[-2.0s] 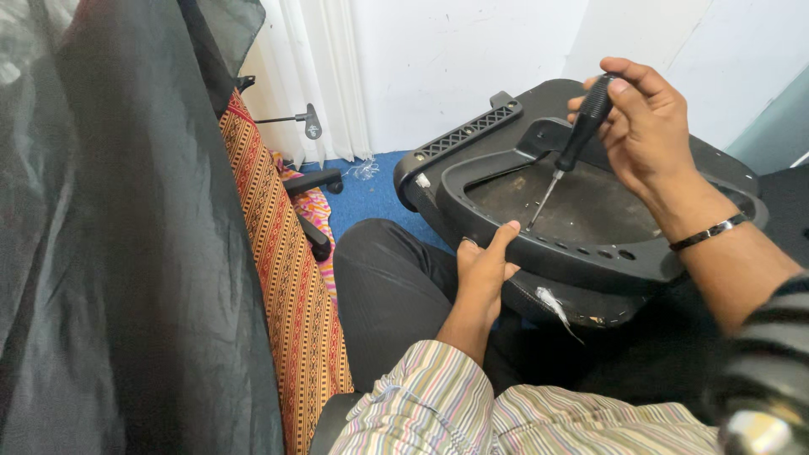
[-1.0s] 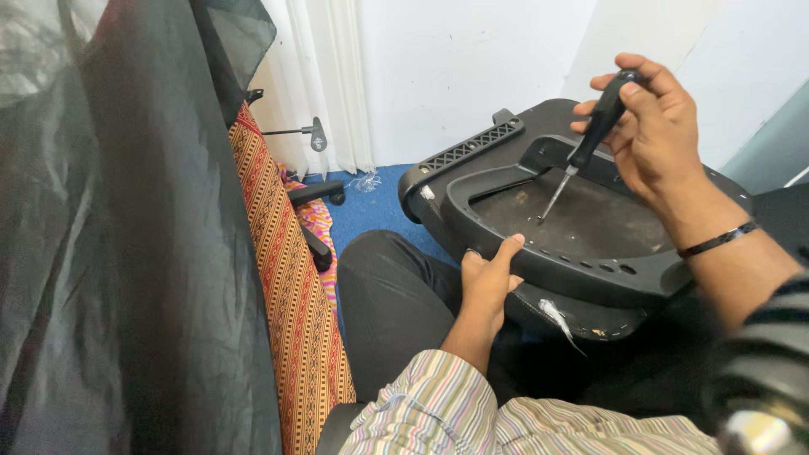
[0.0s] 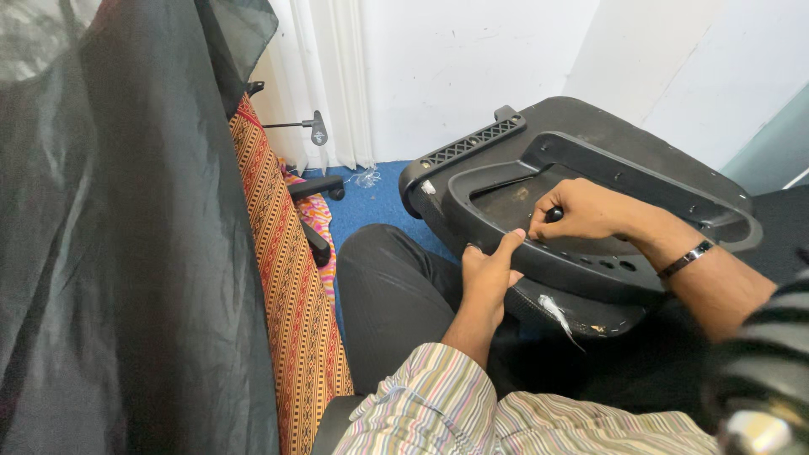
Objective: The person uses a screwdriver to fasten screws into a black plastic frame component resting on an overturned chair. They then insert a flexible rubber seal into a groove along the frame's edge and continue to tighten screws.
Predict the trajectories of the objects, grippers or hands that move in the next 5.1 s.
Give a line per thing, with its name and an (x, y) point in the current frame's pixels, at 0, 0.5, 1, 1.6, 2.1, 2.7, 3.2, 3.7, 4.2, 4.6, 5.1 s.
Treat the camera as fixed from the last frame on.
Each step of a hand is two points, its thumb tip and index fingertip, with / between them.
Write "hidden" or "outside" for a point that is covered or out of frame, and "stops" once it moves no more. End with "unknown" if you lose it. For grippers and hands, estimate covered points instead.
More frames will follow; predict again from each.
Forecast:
black-handled screwdriver: (555, 215) (588, 145) (590, 154) (579, 153) (575, 151) (577, 155) (586, 139) (610, 137) (646, 125) (664, 120) (736, 115)
small metal screw: hidden hidden hidden hidden hidden (534, 234) (538, 216) (553, 209) (565, 199) hidden hidden
left hand: (519, 230)/(505, 243) (518, 231)/(505, 242) (519, 231)/(505, 241) (522, 232)/(504, 232) (527, 235)/(507, 234) (525, 235)/(506, 233) (525, 237)/(505, 231) (534, 234)/(508, 266) (571, 212)/(552, 191) (544, 203)/(544, 197) (541, 176)/(504, 195)
right hand: (538, 233)/(539, 232) (598, 112)/(604, 76) (596, 124)/(600, 91) (585, 133)/(599, 89) (598, 108)/(597, 80) (606, 100)/(595, 84) (619, 84)/(608, 62) (647, 89)/(646, 68) (697, 71)/(700, 53) (717, 66)/(719, 48) (793, 41)/(771, 54)

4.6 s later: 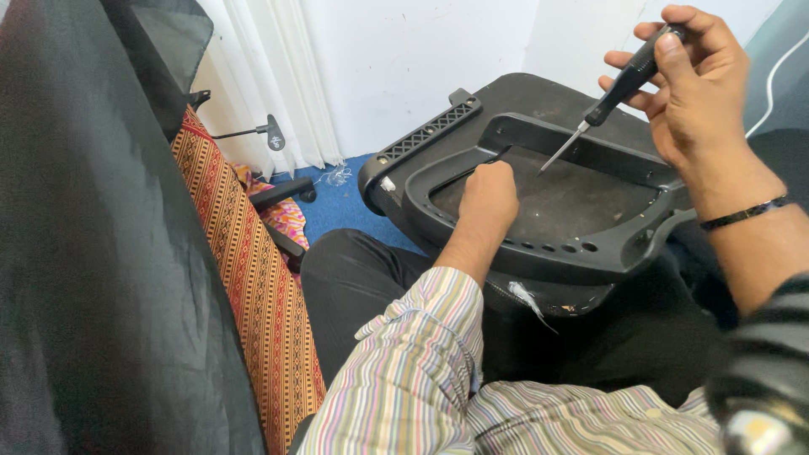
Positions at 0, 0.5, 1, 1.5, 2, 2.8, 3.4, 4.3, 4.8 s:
black-handled screwdriver: (613, 99) (687, 86) (581, 214) (551, 213) (599, 163) (572, 147) (561, 149) stops
black plastic armrest frame: (554, 200) (559, 197) (554, 205) (533, 199) (534, 190) (530, 190) stops
left hand: (508, 192)/(507, 186) (496, 169)/(462, 191) (472, 215)/(456, 265) (502, 214)/(455, 235) (525, 228)/(508, 222) (509, 221)/(496, 223) (511, 221)/(499, 229) (459, 222)/(498, 232) (501, 222)/(501, 231)
right hand: (660, 36)/(662, 16) (737, 1)/(716, 17) (569, 255)/(560, 233) (537, 237)/(532, 236) (561, 112)/(548, 108) (581, 103)/(603, 75) (578, 112)/(576, 77) (597, 102)/(590, 83) (587, 100)/(587, 80)

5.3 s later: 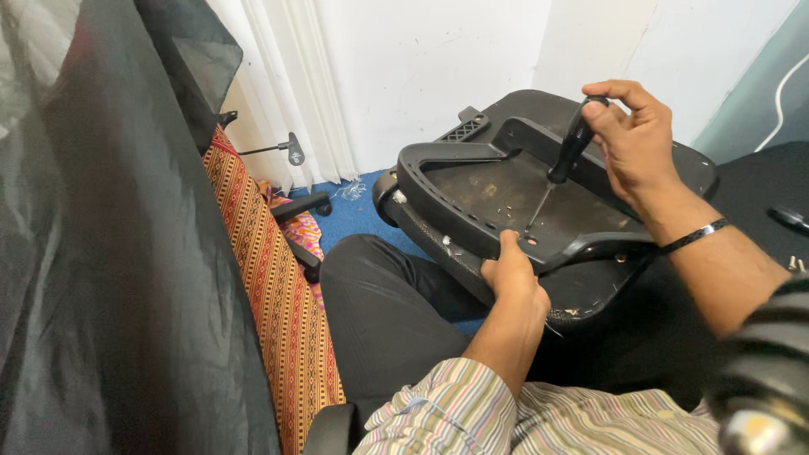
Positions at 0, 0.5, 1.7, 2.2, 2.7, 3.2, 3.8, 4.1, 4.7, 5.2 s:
black-handled screwdriver: (566, 158) (559, 158) (557, 158) (568, 144) (555, 159) (554, 158) (558, 151) (550, 151) (551, 150) (559, 134)
right hand: (594, 101)/(586, 88) (588, 104)/(584, 86) (579, 106)/(566, 91) (578, 100)/(585, 73) (560, 118)/(564, 94) (558, 120)/(561, 98) (563, 111)/(562, 89) (567, 108)/(561, 79) (575, 107)/(564, 83) (575, 88)/(574, 63)

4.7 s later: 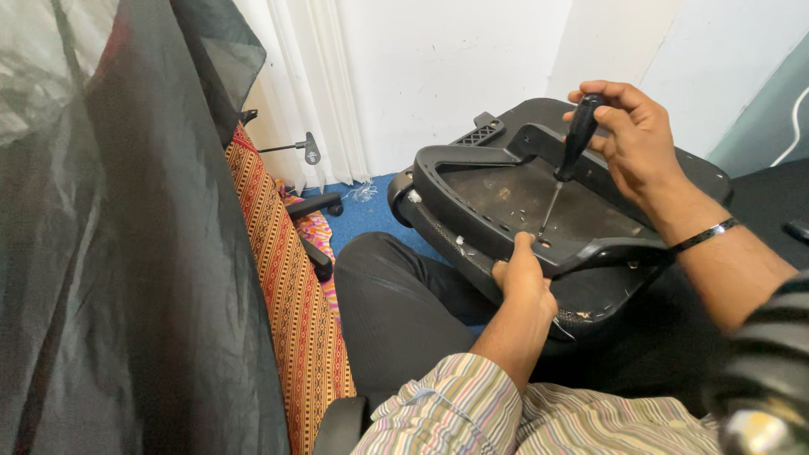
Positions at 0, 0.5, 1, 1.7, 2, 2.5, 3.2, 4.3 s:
black-handled screwdriver: (570, 155) (578, 139) (560, 210) (548, 193) (612, 201) (620, 246) (618, 171) (600, 180)
left hand: (530, 234)/(521, 241) (530, 233)/(521, 242) (528, 231)/(519, 240) (531, 233)/(522, 241) (538, 237)/(517, 246) (458, 210)/(483, 215) (536, 223)/(515, 243) (533, 218)/(511, 238)
right hand: (596, 113)/(585, 90) (596, 94)/(596, 70) (547, 231)/(545, 234) (539, 209)/(536, 207) (563, 216)/(575, 218) (551, 247)/(555, 257) (621, 129)/(618, 108) (604, 150)/(612, 114)

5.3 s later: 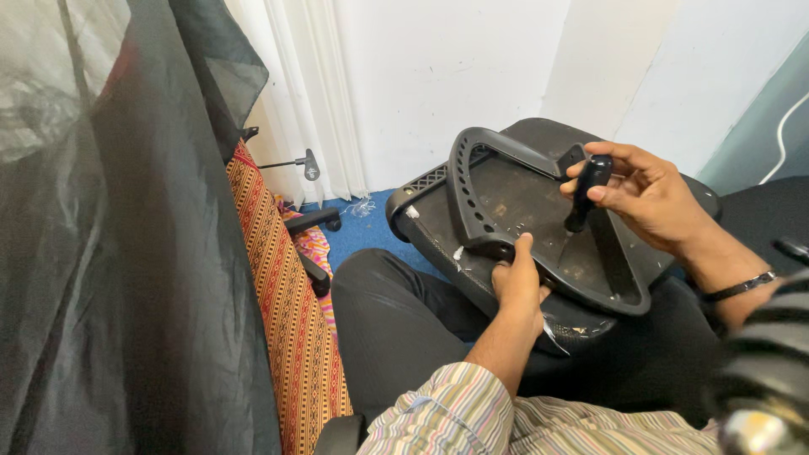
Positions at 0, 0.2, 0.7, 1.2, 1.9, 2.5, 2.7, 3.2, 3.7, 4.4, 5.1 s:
black-handled screwdriver: (583, 206) (590, 209) (587, 206) (585, 209) (586, 206) (583, 206) (584, 204) (588, 208) (586, 200) (628, 251) (554, 222)
left hand: (527, 233)/(529, 249) (539, 239)/(520, 253) (534, 238)/(519, 251) (536, 241)/(512, 255) (524, 236)/(512, 260) (525, 237)/(512, 259) (530, 237)/(517, 261) (530, 237)/(512, 260) (531, 235)/(514, 256) stops
right hand: (595, 193)/(588, 151) (597, 175)/(595, 150) (612, 157)/(594, 147) (606, 157)/(598, 142) (616, 158)/(604, 143) (611, 157)/(601, 145) (608, 158)/(597, 144) (611, 161)/(607, 144) (604, 155)/(596, 138) (563, 268)/(562, 266) (539, 237)/(540, 230)

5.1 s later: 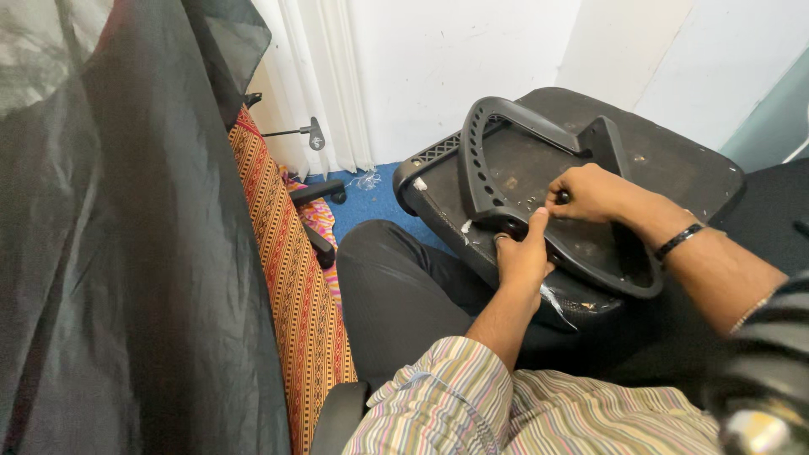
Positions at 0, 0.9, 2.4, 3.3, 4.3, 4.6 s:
black-handled screwdriver: (565, 198) (602, 239) (607, 182) (606, 188) (601, 197) (600, 199)
black plastic armrest frame: (552, 197) (556, 186) (540, 176) stops
left hand: (544, 211)/(528, 229) (534, 203)/(512, 201) (532, 214)/(540, 235) stops
right hand: (549, 213)/(550, 206) (559, 275)/(541, 225) (611, 148)/(624, 112) (610, 176)/(619, 121) (614, 187)/(617, 143) (625, 192)/(613, 149)

